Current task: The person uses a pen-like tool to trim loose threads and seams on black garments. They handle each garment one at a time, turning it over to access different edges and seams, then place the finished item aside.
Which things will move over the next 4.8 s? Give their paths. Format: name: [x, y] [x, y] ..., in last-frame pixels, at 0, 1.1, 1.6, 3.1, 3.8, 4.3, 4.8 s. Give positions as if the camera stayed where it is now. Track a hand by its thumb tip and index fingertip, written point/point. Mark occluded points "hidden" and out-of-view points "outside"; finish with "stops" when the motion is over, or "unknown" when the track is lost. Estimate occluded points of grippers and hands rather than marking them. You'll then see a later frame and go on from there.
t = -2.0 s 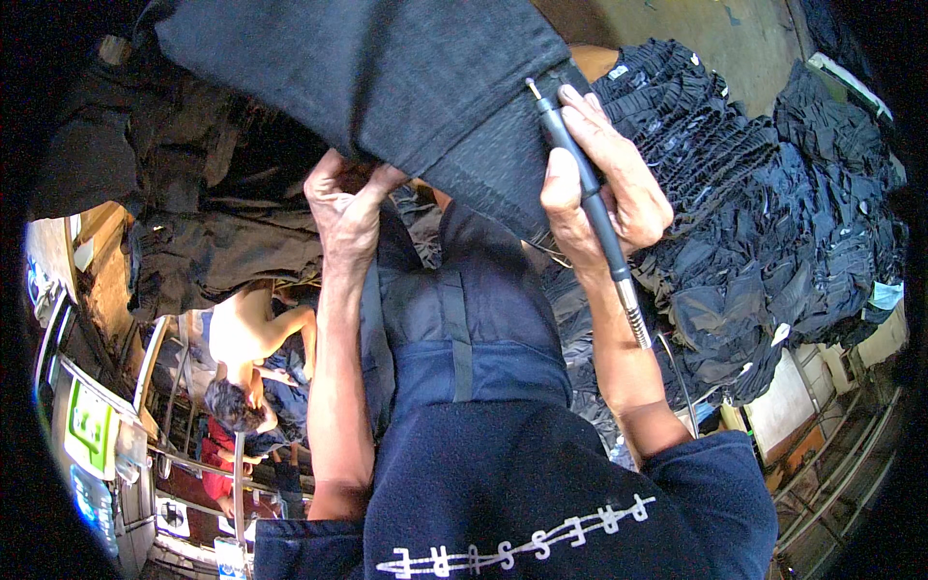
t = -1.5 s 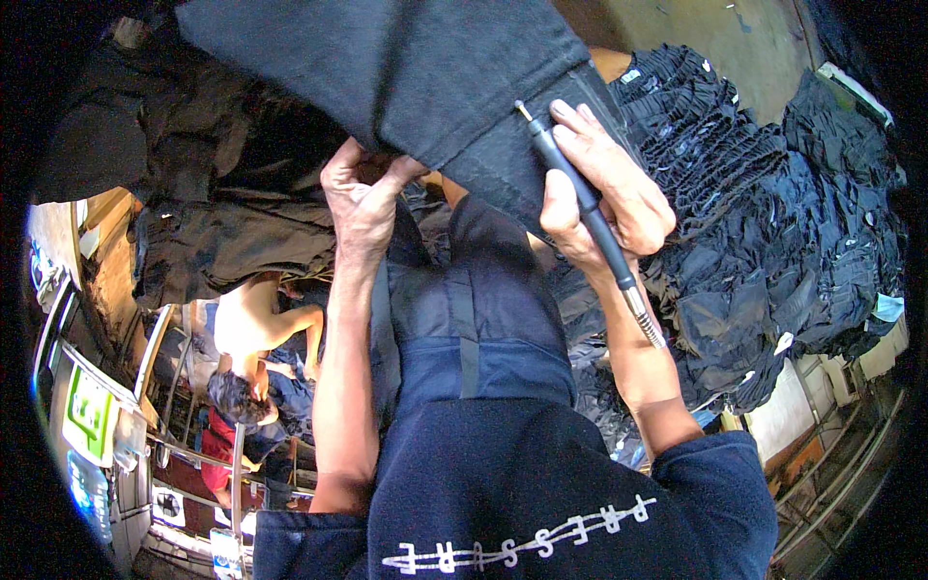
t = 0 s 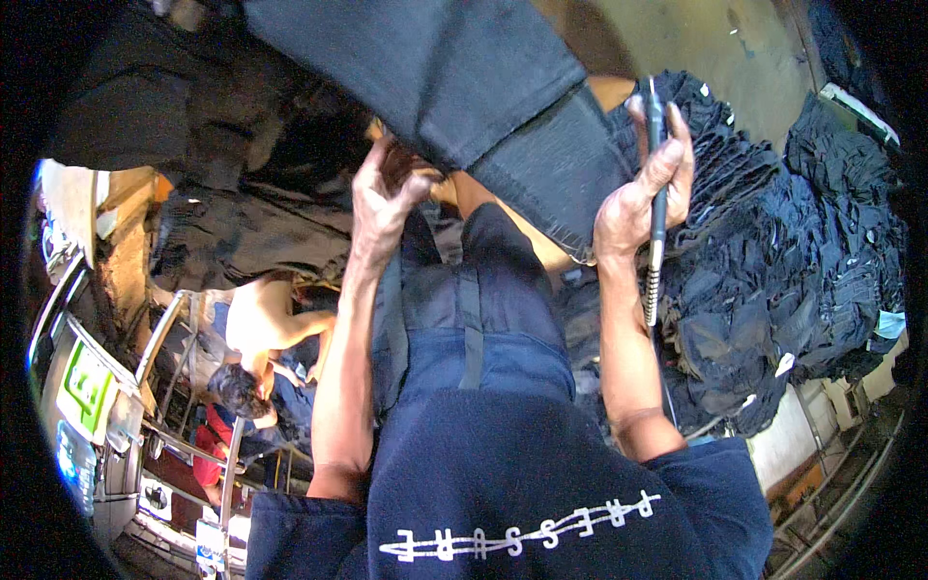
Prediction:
black trousers: [471, 94] [512, 98] [695, 210] [526, 96] [472, 50] outside outside
pen-like corded rotary tool: [657, 188] [637, 270] [832, 253] [661, 358] [601, 185] [431, 83] [416, 93]
left hand: [429, 173]/[409, 131] [266, 45]/[254, 6] [639, 127]/[602, 89] [424, 18]/outside [393, 46]/[356, 12] [356, 57]/[301, 6] [337, 67]/[304, 4]
right hand: [675, 144]/[669, 109] [650, 235]/[660, 232] [852, 228]/[862, 231] [654, 313]/[687, 305] [581, 111]/[571, 98] [381, 56]/[370, 22] [378, 71]/[360, 42]

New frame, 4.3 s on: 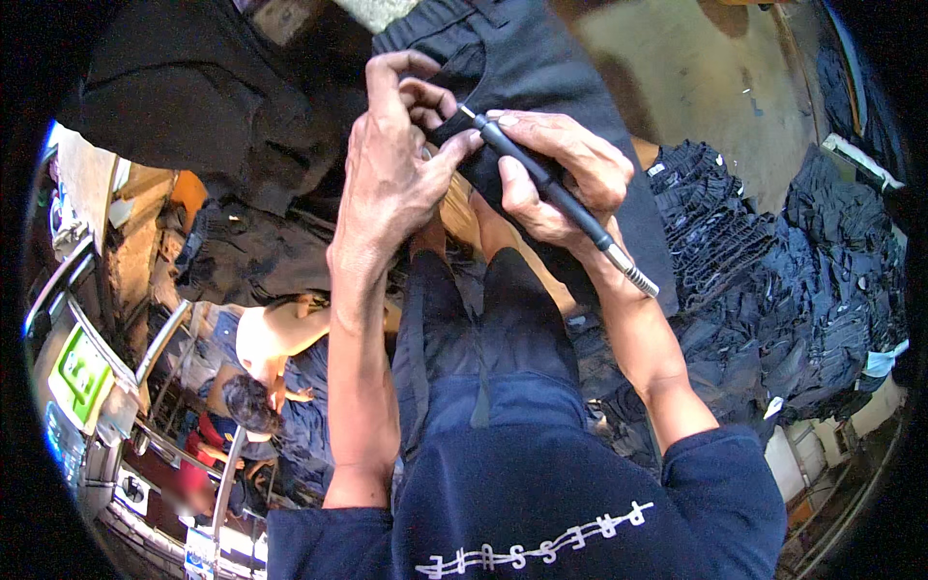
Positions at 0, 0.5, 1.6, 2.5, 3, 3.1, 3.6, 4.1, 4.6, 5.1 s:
black trousers: [558, 94] [539, 97] [554, 100] [553, 95] [556, 92] [557, 91] [552, 84] [545, 80] stops
pen-like corded rotary tool: [555, 193] [543, 199] [557, 196] [562, 189] [566, 183] [567, 181] [569, 167] [569, 164] [571, 156] [568, 169]
left hand: [471, 135]/[426, 68] [450, 140]/[429, 67] [468, 139]/[417, 71] [478, 142]/[407, 73] [474, 140]/[411, 81] [475, 139]/[409, 78] [473, 146]/[426, 76] [468, 147]/[460, 84] [477, 143]/[411, 74] [470, 147]/[439, 79]
right hand: [511, 153]/[509, 120] [503, 164]/[496, 135] [508, 162]/[510, 126] [522, 147]/[522, 116] [521, 145]/[529, 112] [524, 146]/[534, 113] [529, 143]/[530, 102] [535, 133]/[530, 100] [534, 125]/[534, 87] [533, 134]/[528, 98]

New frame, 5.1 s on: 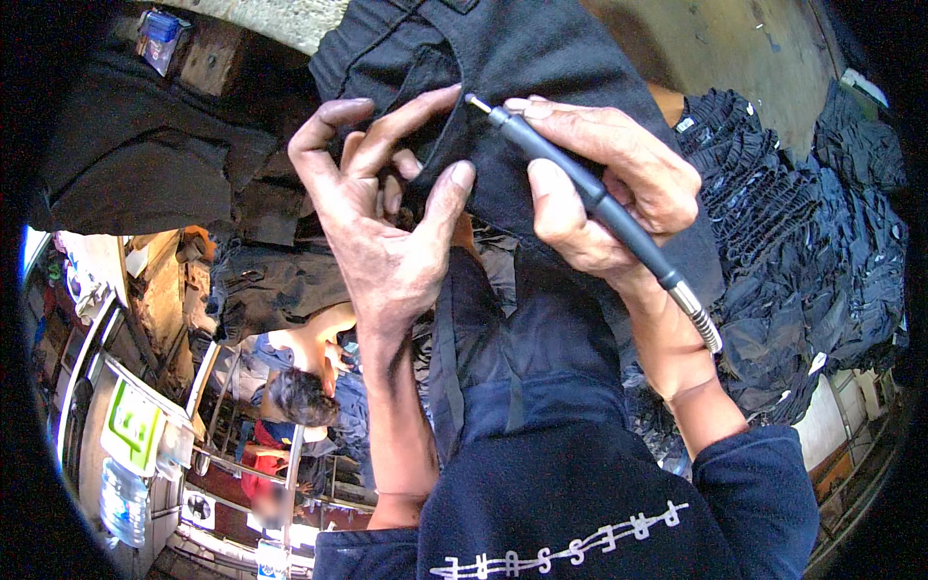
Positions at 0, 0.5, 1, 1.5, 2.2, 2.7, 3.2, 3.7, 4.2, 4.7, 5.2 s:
black trousers: [551, 72] [543, 85] [537, 96] [527, 100] [531, 157] [602, 156] [576, 156] [572, 158] [552, 109] [557, 116] [559, 113]
pen-like corded rotary tool: [599, 203] [595, 217] [583, 229] [572, 232] [710, 182] [727, 219] [729, 206] [731, 207] [568, 240] [563, 252] [566, 251]
left hand: [469, 173]/[406, 97] [467, 166]/[359, 116] [473, 169]/[347, 107] [463, 172]/[339, 106] [428, 195]/[288, 98] [469, 122]/[383, 61] [449, 111]/[386, 40] [466, 176]/[400, 36] [470, 180]/[362, 67] [456, 179]/[355, 74] [452, 179]/[349, 76]
right hand: [545, 154]/[532, 109] [540, 173]/[524, 130] [523, 195]/[505, 147] [516, 204]/[502, 158] [731, 160]/[707, 76] [724, 158]/[700, 139] [728, 155]/[703, 129] [734, 152]/[729, 117] [528, 199]/[524, 151] [511, 215]/[502, 173] [511, 215]/[504, 167]

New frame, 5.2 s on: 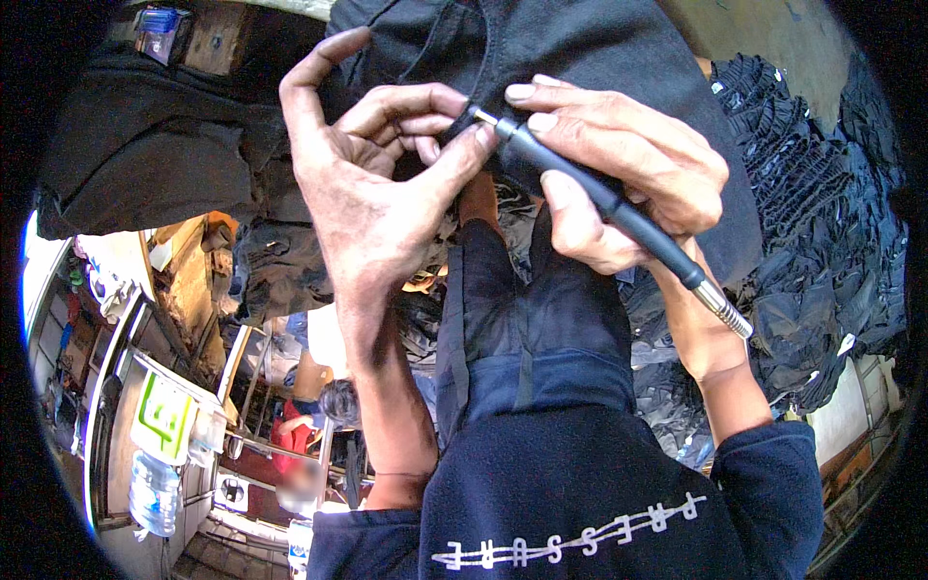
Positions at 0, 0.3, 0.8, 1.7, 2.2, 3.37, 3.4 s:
black trousers: [594, 61] [594, 62] [596, 62] [596, 44] [600, 36] [589, 69] [589, 106]
pen-like corded rotary tool: [612, 207] [613, 204] [614, 208] [626, 187] [634, 179] [685, 183] [714, 171]
left hand: [482, 136]/[362, 36] [484, 135]/[363, 40] [484, 137]/[359, 40] [495, 131]/[361, 49] [497, 134]/[372, 55] [498, 150]/[364, 76] [502, 155]/[363, 78]
right hand: [550, 169]/[540, 117] [556, 159]/[541, 113] [559, 163]/[541, 114] [565, 135]/[559, 87] [565, 122]/[568, 82] [625, 130]/[603, 91] [661, 121]/[634, 83]

